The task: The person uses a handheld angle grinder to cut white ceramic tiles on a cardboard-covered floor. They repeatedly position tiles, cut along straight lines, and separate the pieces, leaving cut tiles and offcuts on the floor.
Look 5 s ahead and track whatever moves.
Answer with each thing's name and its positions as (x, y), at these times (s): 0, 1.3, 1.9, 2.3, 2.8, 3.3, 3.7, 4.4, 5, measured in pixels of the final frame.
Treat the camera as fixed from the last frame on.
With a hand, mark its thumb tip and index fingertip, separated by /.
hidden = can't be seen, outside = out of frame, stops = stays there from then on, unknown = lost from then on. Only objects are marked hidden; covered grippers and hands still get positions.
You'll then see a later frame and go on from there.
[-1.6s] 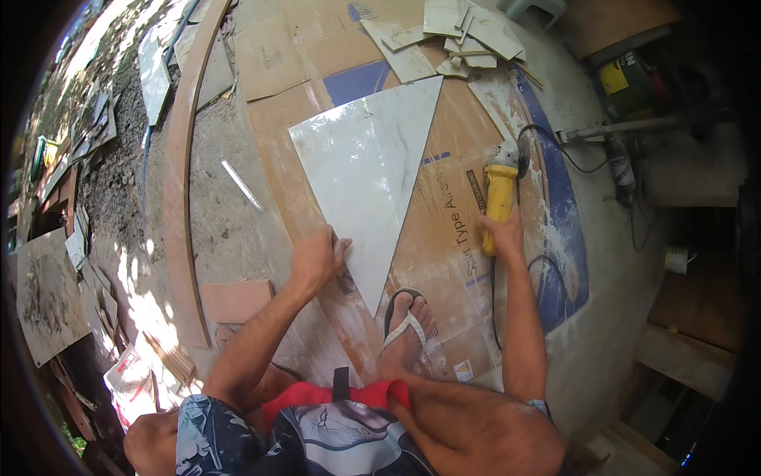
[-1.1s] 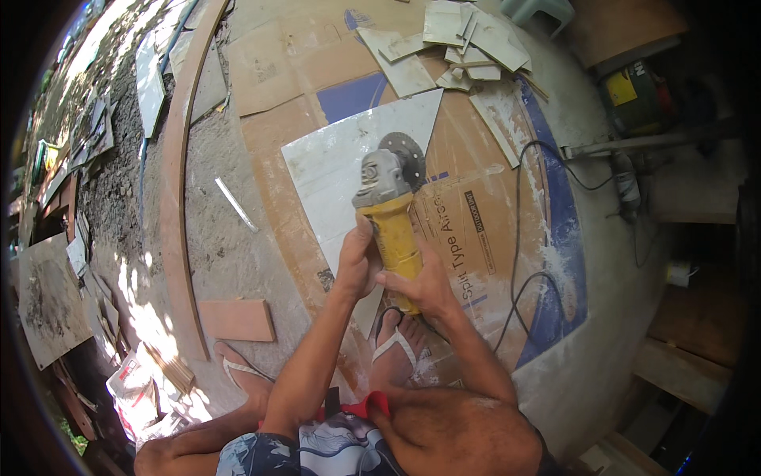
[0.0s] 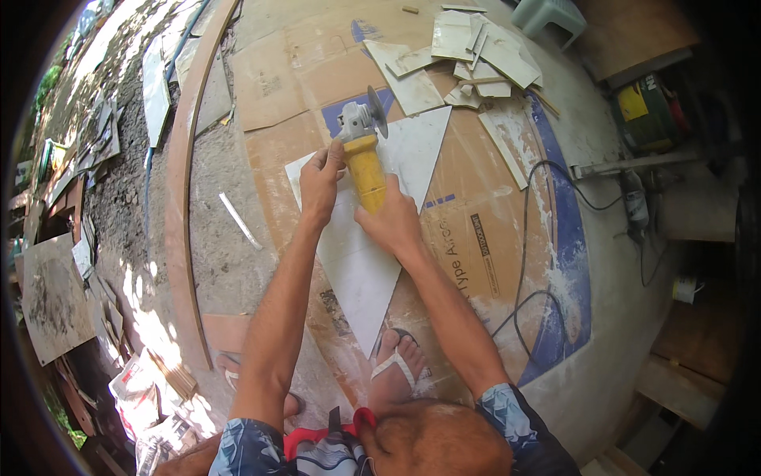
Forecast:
left hand: (335, 141)/(347, 152) (345, 146)/(346, 151) (346, 145)/(346, 151) (347, 145)/(345, 148) (348, 144)/(344, 149) (348, 144)/(343, 151) (349, 147)/(344, 153) stops

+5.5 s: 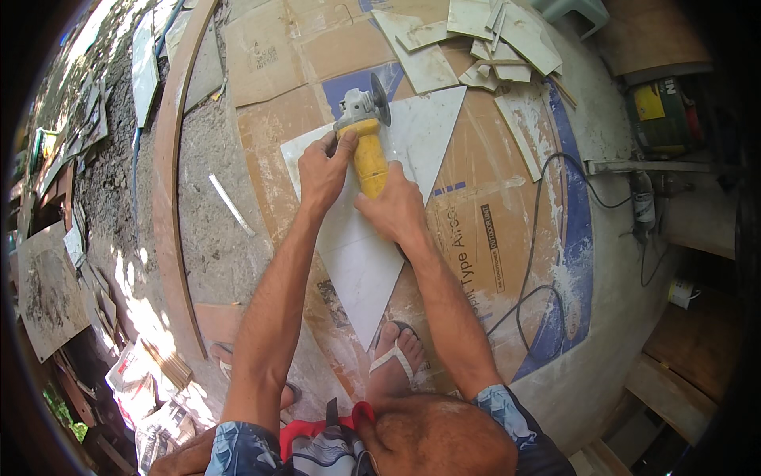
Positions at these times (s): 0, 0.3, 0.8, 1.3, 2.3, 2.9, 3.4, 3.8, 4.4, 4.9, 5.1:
yellow angle grinder: (365, 144) (365, 145) (367, 148) (367, 148) (370, 154) (371, 157) (373, 160) (373, 161) (376, 166) stops
left hand: (354, 131)/(345, 134) (354, 133)/(346, 138) (355, 137)/(345, 139) (356, 137)/(346, 141) (359, 143)/(348, 146) (360, 147)/(348, 149) (360, 147)/(350, 152) (363, 151)/(351, 155) (363, 154)/(353, 158) (364, 157)/(352, 162) (366, 160)/(353, 164)
right hand: (361, 199)/(388, 179) (361, 200)/(389, 180) (363, 203)/(390, 183) (363, 205)/(391, 185) (366, 211)/(393, 191) (367, 213)/(394, 194) (367, 216)/(395, 197) (369, 219)/(397, 200) (371, 222)/(398, 204) stops

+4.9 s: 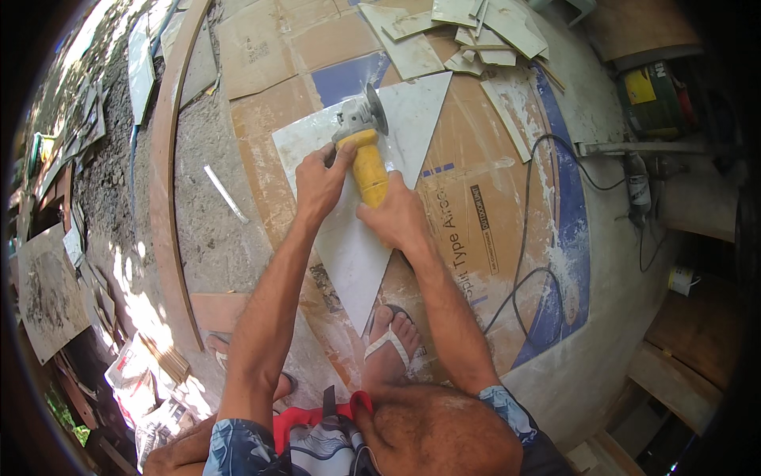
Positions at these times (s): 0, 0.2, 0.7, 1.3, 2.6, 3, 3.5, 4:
yellow angle grinder: (366, 154) (367, 154) (369, 157) (370, 162) (373, 169) stops
left hand: (353, 142)/(343, 149) (355, 145)/(344, 151) (357, 149)/(345, 153) (358, 154)/(346, 158) (363, 160)/(349, 164) stops
right hand: (362, 209)/(389, 190) (363, 210)/(390, 191) (365, 213)/(392, 194) (367, 219)/(394, 199) (370, 224)/(395, 204) stops

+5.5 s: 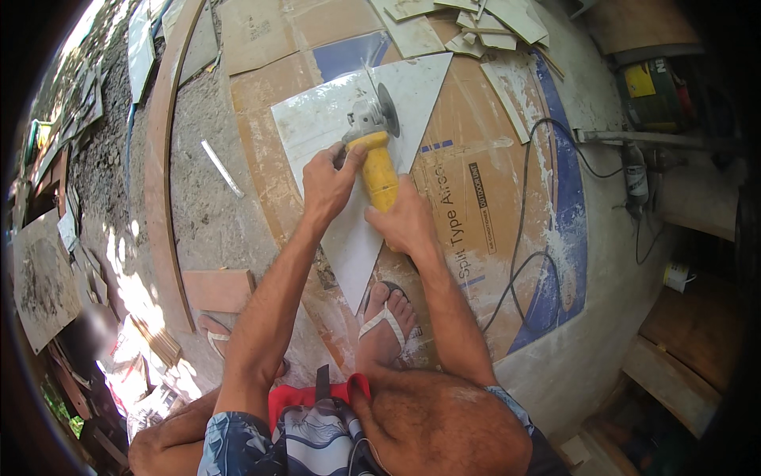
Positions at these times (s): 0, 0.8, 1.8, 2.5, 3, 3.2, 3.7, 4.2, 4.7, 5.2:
yellow angle grinder: (376, 156) (378, 164) (379, 165) (380, 169) (383, 171) (382, 171) (383, 174) (385, 177) stops
left hand: (363, 145)/(347, 148) (365, 155)/(349, 154) (366, 156)/(351, 154) (368, 158)/(353, 160) (370, 162)/(354, 163) (371, 163)/(354, 163) (373, 167)/(358, 168) (373, 169)/(357, 169) stops
right hand: (370, 210)/(396, 191) (373, 218)/(398, 199) (375, 219)/(399, 199) (376, 221)/(401, 201) (378, 225)/(402, 206) (378, 225)/(402, 206) (378, 230)/(403, 211) (379, 232)/(404, 212) (382, 236)/(405, 216) (382, 238)/(406, 218)

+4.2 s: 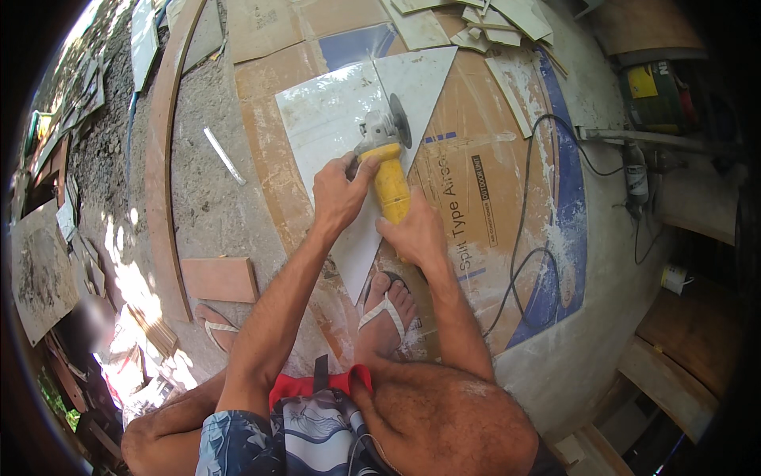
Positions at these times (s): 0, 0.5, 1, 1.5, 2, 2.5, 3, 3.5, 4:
yellow angle grinder: (388, 167) (388, 170) (388, 171) (390, 173) (391, 177) (392, 179) (393, 180) (394, 184) (396, 187)
left hand: (377, 158)/(360, 158) (376, 162)/(361, 162) (376, 163)/(361, 163) (377, 165)/(363, 169) (380, 171)/(363, 171) (380, 174)/(364, 173) (383, 174)/(365, 173) (383, 178)/(364, 176) (383, 182)/(365, 179)
right hand: (381, 221)/(406, 203) (383, 226)/(407, 207) (384, 228)/(408, 209) (385, 230)/(409, 211) (386, 234)/(409, 214) (387, 236)/(410, 218) (388, 237)/(411, 219) (391, 239)/(411, 222) (392, 242)/(413, 225)

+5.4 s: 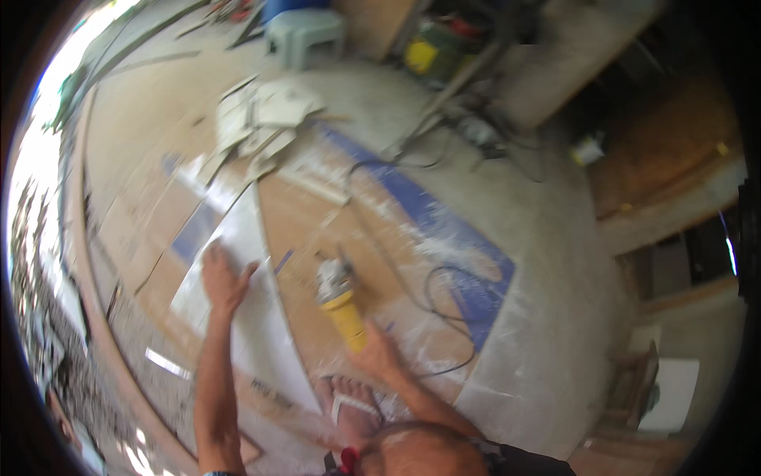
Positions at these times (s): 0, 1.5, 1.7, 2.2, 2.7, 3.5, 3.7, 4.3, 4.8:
yellow angle grinder: (342, 309) (380, 286) (378, 285) (395, 284) (416, 280) (372, 277) (356, 277) (248, 291) (221, 283)
large white ceramic tile: (247, 303) (247, 303) (247, 303) (241, 305) (242, 256) (246, 291) (246, 298) (229, 303) (229, 303)
left hand: (251, 264)/(217, 241) (203, 343)/(238, 272) (197, 340)/(237, 270) (312, 383)/(328, 354) (348, 254)/(330, 223) (250, 326)/(196, 320) (281, 337)/(216, 329) (238, 298)/(231, 293) (205, 286)/(210, 283)
right hand: (347, 347)/(362, 325) (364, 327)/(387, 308) (363, 326)/(385, 308) (373, 319)/(392, 301) (391, 312)/(417, 294) (359, 322)/(376, 297) (348, 319)/(362, 293) (270, 328)/(273, 297) (245, 322)/(252, 293)

